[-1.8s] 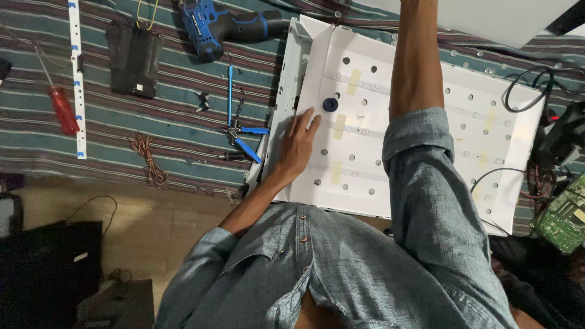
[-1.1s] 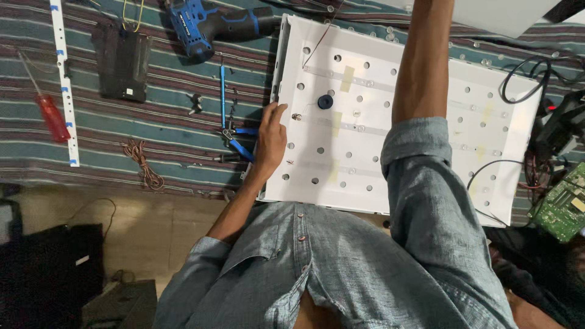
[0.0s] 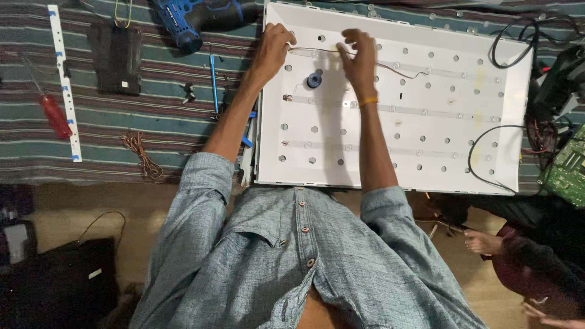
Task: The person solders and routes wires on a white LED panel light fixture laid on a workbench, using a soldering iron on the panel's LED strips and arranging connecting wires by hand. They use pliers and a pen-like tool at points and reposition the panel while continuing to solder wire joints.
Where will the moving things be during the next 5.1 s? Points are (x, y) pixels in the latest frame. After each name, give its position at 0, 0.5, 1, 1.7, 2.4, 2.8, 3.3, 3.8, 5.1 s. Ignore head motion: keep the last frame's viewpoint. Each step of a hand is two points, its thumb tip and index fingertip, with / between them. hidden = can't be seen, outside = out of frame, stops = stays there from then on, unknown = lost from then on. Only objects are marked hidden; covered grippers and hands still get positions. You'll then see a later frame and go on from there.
left hand: (291, 41)/(298, 41) (277, 54)/(282, 47) (288, 67)/(289, 53) (288, 66)/(288, 53) (284, 64)/(285, 51) (286, 63)/(285, 50) (283, 63)/(283, 49) (281, 63)/(281, 49) (290, 62)/(285, 41)
right hand: (339, 42)/(345, 30) (294, 51)/(299, 50) (338, 73)/(353, 51) outside (328, 141)/(331, 133) (501, 150)/(566, 178) (360, 133)/(364, 129) (342, 129)/(345, 125) (380, 123)/(403, 113)

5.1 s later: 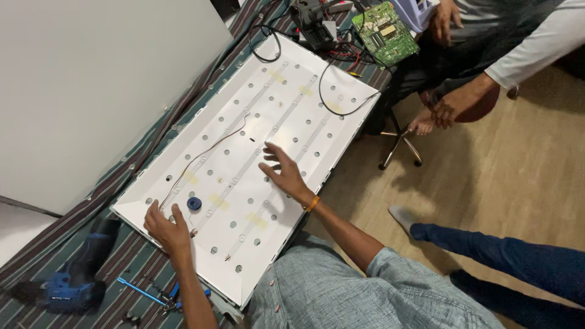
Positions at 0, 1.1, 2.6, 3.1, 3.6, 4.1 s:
left hand: (176, 206)/(158, 201) (242, 198)/(250, 195) (223, 163)/(231, 147) (236, 154)/(247, 140) (252, 156)/(229, 101) (313, 170)/(309, 131)
right hand: (262, 167)/(266, 144) (282, 153)/(282, 156) (287, 138)/(301, 102) (299, 137)/(302, 97) (372, 129)/(346, 66) (403, 104)/(394, 68)

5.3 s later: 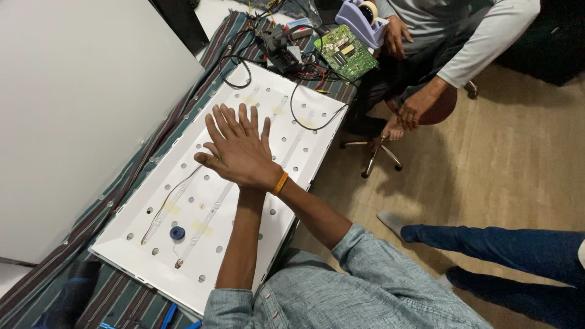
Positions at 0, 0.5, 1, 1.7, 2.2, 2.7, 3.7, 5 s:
left hand: (208, 150)/(235, 112) (211, 140)/(214, 114) (198, 177)/(193, 174) (222, 241)/(222, 239) (217, 243)/(220, 239) (222, 248)/(223, 245) (226, 253)/(226, 249) (173, 252)/(171, 253)
right hand: (196, 158)/(210, 113) (233, 149)/(220, 126) (238, 134)/(222, 136) (243, 221)/(238, 216) (236, 228)/(230, 224) (236, 236)/(232, 232) (235, 249)/(231, 245) (221, 231)/(216, 228)

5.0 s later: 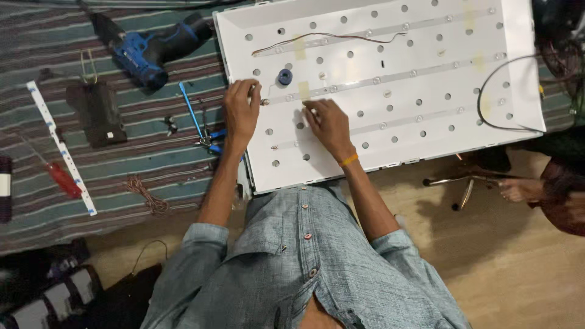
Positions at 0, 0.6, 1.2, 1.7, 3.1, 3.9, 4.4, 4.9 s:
blue-handled cutting pliers: (213, 142) (213, 142) (213, 142) (213, 142) (213, 142) (266, 93) (289, 81) (281, 73)
left hand: (259, 87)/(258, 86) (251, 66)/(255, 50) (255, 62)/(255, 51) (262, 49)/(260, 46) (197, 126)/(193, 132) (227, 45)/(224, 45) (261, 45)/(258, 43) unknown
right hand: (305, 112)/(305, 105) (267, 54)/(261, 48) (270, 49)/(266, 44) (267, 49)/(265, 45) (255, 135)/(250, 117) (274, 99)/(261, 87) (293, 85)/(293, 65) (282, 66)/(279, 73)

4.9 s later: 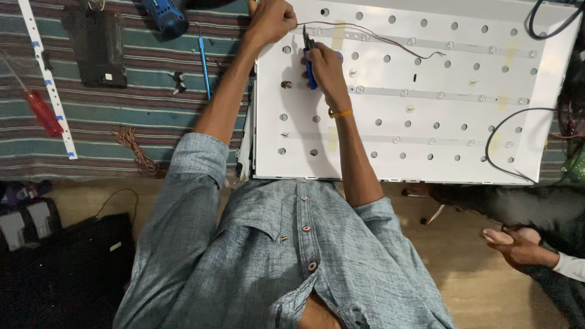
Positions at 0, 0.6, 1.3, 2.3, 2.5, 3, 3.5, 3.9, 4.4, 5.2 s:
blue-handled cutting pliers: (311, 60) (309, 60) (306, 51) (306, 110) stops
right hand: (312, 52)/(306, 58) (310, 49)/(304, 59) (303, 48)/(303, 50) (300, 125)/(303, 98) (300, 101)/(305, 82) (287, 16)/outside (285, 13)/(295, 1) (283, 11)/outside (286, 15)/(295, 1) (284, 20)/(296, 2)

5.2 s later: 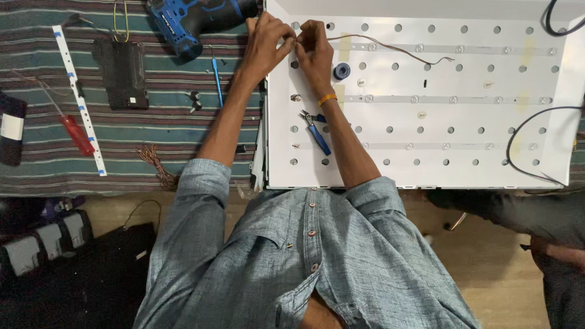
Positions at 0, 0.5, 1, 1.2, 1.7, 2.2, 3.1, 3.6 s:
right hand: (291, 36)/(302, 19) (291, 38)/(302, 21) (291, 39)/(302, 22) (293, 40)/(299, 26) (294, 42)/(292, 26) (294, 40)/(294, 17) (297, 49)/(300, 33) (293, 44)/(301, 31)

